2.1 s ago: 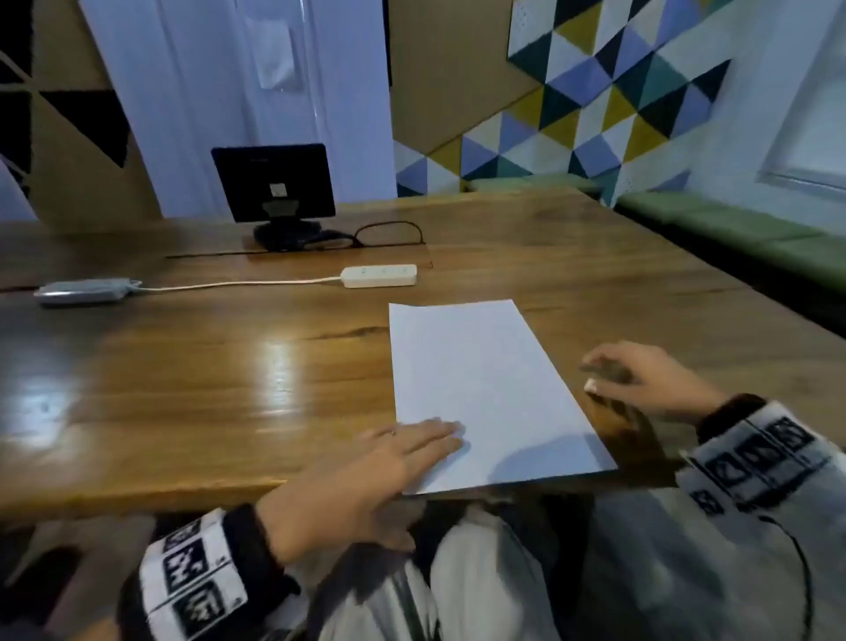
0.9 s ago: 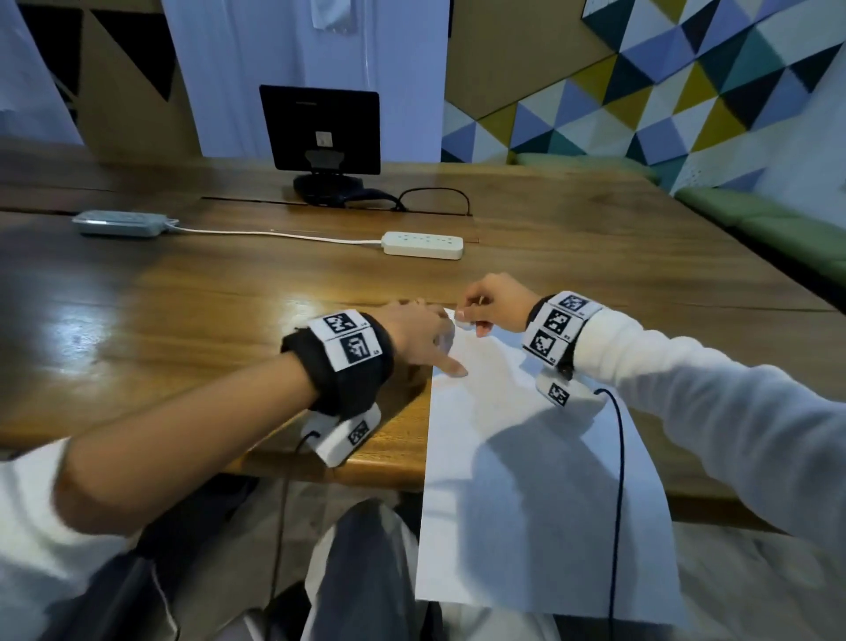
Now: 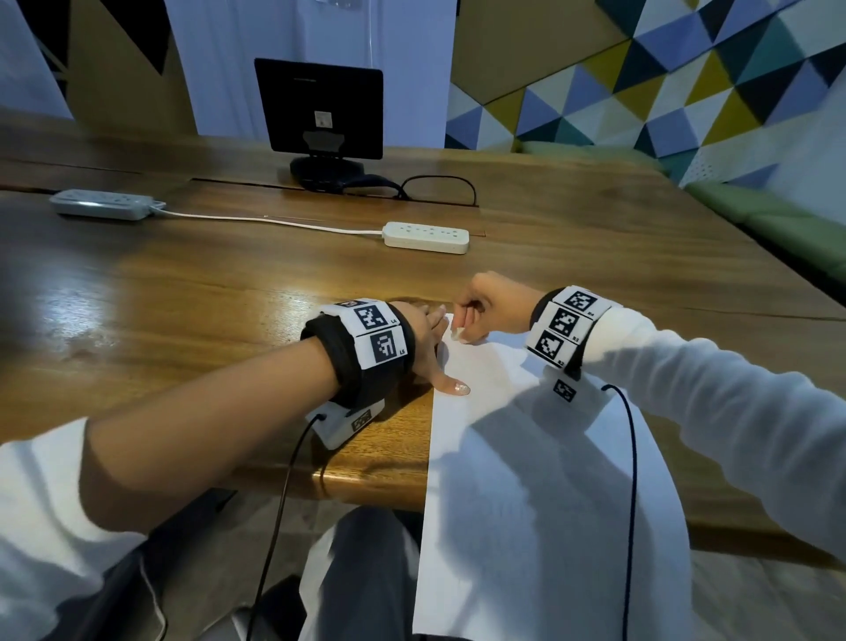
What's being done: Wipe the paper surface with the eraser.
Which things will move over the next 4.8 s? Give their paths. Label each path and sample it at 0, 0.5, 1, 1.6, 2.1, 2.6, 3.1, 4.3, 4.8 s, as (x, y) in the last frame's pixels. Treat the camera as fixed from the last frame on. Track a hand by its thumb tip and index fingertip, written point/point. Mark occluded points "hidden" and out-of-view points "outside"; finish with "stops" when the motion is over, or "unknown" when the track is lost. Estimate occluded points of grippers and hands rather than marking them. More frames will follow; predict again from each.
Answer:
small white eraser: (457, 333) (453, 321) (458, 318) (466, 321) (460, 324) (463, 334) (506, 308) (473, 323) (459, 318)
left hand: (462, 390)/(443, 311) (460, 388)/(443, 310) (462, 389)/(444, 310) (462, 387)/(445, 309) (463, 388)/(446, 310) (462, 390)/(443, 310) (493, 399)/(483, 338) (481, 398)/(447, 316) (481, 398)/(449, 316)
right hand: (465, 334)/(463, 332) (461, 327)/(458, 322) (466, 318)/(463, 317) (469, 324)/(471, 322) (462, 331)/(465, 327) (467, 336)/(471, 332) (504, 310)/(511, 312) (474, 326)/(473, 322) (465, 322)/(464, 318)

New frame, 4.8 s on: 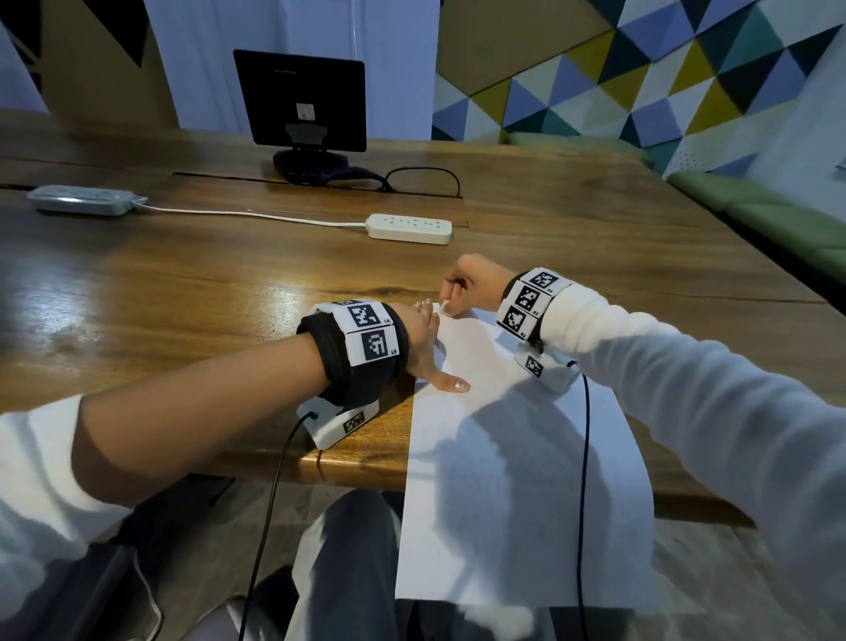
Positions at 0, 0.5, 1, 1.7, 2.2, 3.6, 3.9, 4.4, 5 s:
small white eraser: (442, 307) (454, 309) (463, 322) (460, 321) (449, 321) (473, 307) (465, 304) (461, 314) (459, 308)
left hand: (462, 383)/(432, 305) (462, 383)/(430, 307) (462, 383)/(430, 304) (464, 382)/(431, 304) (464, 384)/(429, 306) (464, 365)/(444, 306) (460, 368)/(440, 309) (462, 367)/(443, 306) (450, 369)/(444, 308)
right hand: (447, 310)/(446, 307) (458, 313)/(458, 311) (468, 323)/(467, 319) (464, 320)/(462, 317) (457, 320)/(454, 318) (476, 308)/(476, 308) (468, 309)/(469, 306) (465, 320)/(466, 315) (463, 312)/(465, 309)

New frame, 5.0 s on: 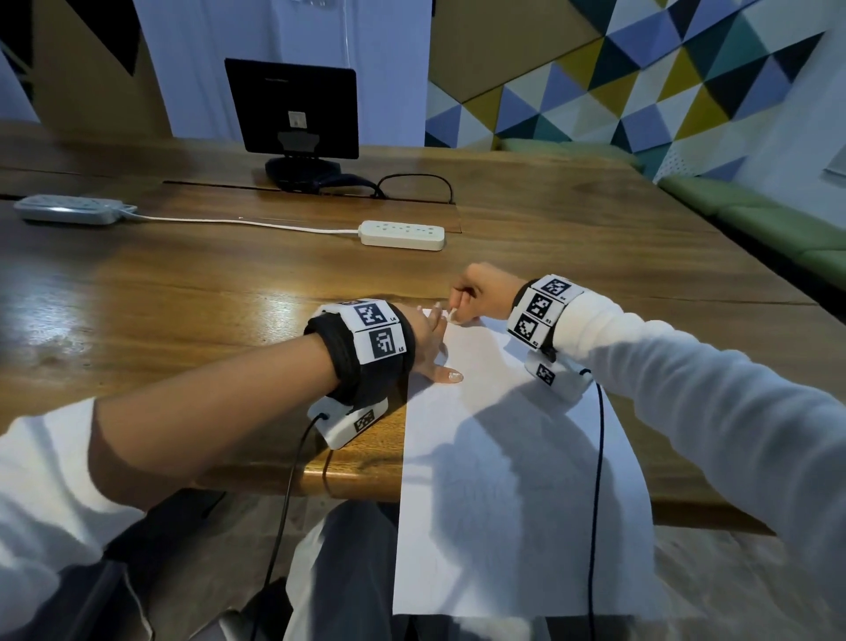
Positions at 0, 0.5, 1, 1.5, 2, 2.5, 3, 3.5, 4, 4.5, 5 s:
small white eraser: (452, 315) (472, 324) (472, 334) (478, 319) (479, 318) (485, 322) (487, 325) (486, 314) (493, 319) (497, 328) (534, 308)
left hand: (443, 375)/(437, 314) (458, 369)/(440, 308) (454, 375)/(438, 314) (460, 373)/(458, 320) (458, 374)/(456, 320) (461, 376)/(464, 321) (491, 398)/(460, 321) (453, 382)/(471, 324) (452, 384)/(471, 324) (456, 383)/(470, 321) (519, 386)/(522, 333)
right hand: (456, 318)/(458, 315) (477, 326)/(476, 325) (474, 336)/(474, 333) (484, 317)/(481, 319) (491, 311)/(481, 319) (491, 323)/(486, 322) (494, 329)/(492, 326) (498, 310)/(490, 315) (497, 328)/(494, 324) (501, 335)/(501, 330) (532, 311)/(535, 309)

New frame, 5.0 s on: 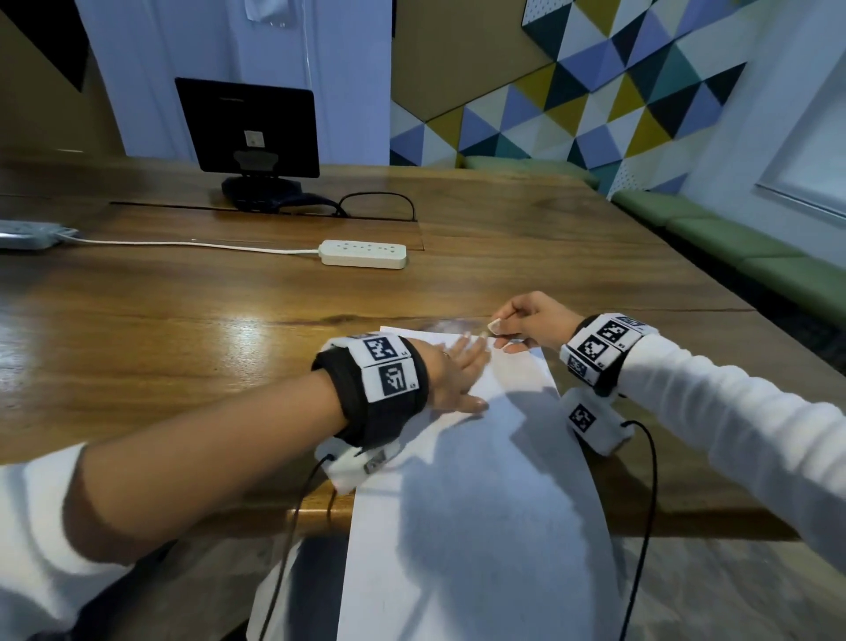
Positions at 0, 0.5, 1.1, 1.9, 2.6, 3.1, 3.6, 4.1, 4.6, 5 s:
small white eraser: (494, 325) (460, 334) (456, 334) (469, 343) (479, 347) (500, 346) (464, 343) (521, 323) (496, 338) (491, 342)
left hand: (482, 405)/(483, 351) (452, 394)/(433, 338) (453, 393)/(433, 337) (455, 393)/(445, 340) (454, 396)/(445, 341) (454, 396)/(445, 340) (455, 395)/(443, 341) (503, 403)/(492, 342) (494, 402)/(456, 337) (496, 402)/(464, 337)
right hand: (493, 328)/(495, 326) (462, 339)/(462, 334) (459, 339)/(459, 335) (472, 346)/(473, 341) (484, 344)/(486, 340) (506, 341)/(508, 340) (469, 343)/(474, 342) (523, 327)/(526, 324) (503, 338)/(503, 338) (494, 344)/(490, 341)

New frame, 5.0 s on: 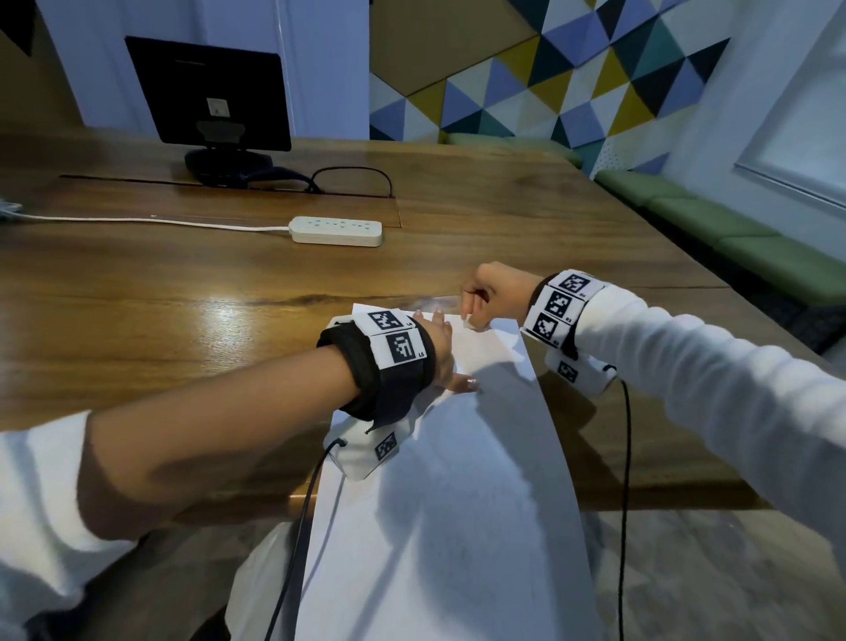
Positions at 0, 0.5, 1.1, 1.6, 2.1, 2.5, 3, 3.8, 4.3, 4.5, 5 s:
small white eraser: (468, 321) (452, 320) (482, 315) (477, 319) (482, 322) (484, 324) (486, 329) (487, 329) (491, 323) (501, 336) (499, 328)
left hand: (473, 381)/(441, 316) (469, 387)/(425, 315) (469, 386)/(444, 320) (471, 381)/(453, 320) (470, 384)/(452, 323) (471, 382)/(456, 321) (475, 385)/(463, 322) (487, 390)/(458, 316) (489, 387)/(468, 321) (486, 388)/(468, 323) (493, 391)/(472, 325)
right hand: (471, 323)/(466, 320) (462, 327)/(454, 322) (489, 315)/(484, 311) (483, 319)/(479, 318) (487, 328)/(484, 323) (488, 330)/(486, 324) (488, 337)/(487, 330) (490, 337)/(489, 329) (493, 327)/(492, 321) (503, 340)/(499, 334) (504, 333)/(501, 325)

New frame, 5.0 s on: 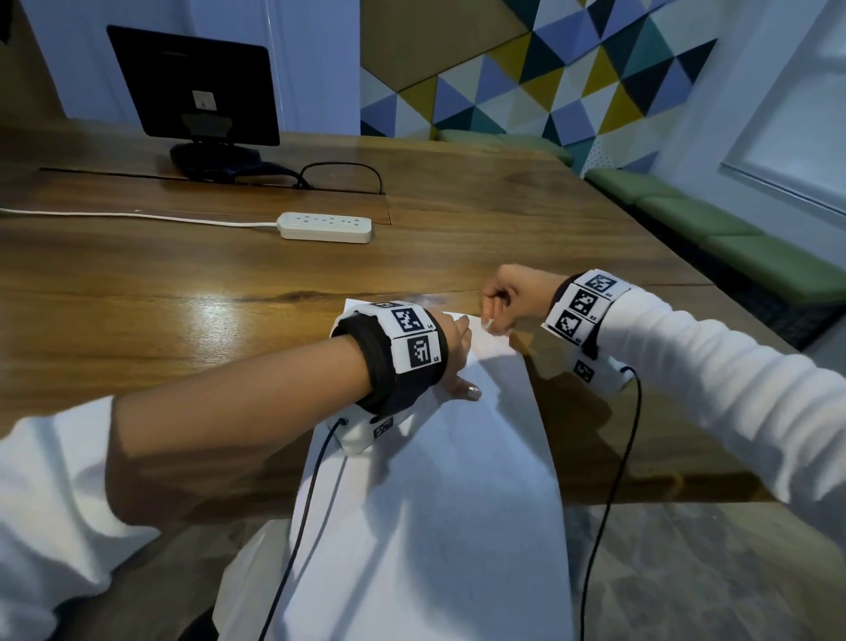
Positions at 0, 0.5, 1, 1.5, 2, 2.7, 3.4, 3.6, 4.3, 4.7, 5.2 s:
white sheet of paper: (430, 469) (427, 467) (425, 468) (426, 466) (426, 464) (424, 465) (423, 465) (425, 468) (424, 471) (425, 471) (452, 469)
small white eraser: (488, 325) (497, 330) (498, 325) (498, 321) (475, 315) (521, 308) (514, 312) (515, 313) (360, 325) (350, 326) (330, 329)
left hand: (481, 387)/(461, 322) (479, 392)/(479, 325) (477, 392)/(487, 331) (478, 396)/(496, 335) (477, 395)/(491, 344) (488, 376)/(465, 321) (485, 381)/(485, 332) (397, 359)/(369, 314) (354, 378)/(358, 299) (354, 376)/(354, 299) (349, 384)/(330, 313)
right hand: (493, 330)/(490, 322) (499, 333)/(496, 326) (499, 332)/(499, 323) (498, 325)/(498, 319) (480, 323)/(477, 317) (518, 307)/(519, 301) (508, 309)/(512, 304) (509, 315)/(513, 307) (365, 332)/(362, 326) (355, 332)/(354, 324) (333, 334)/(330, 328)

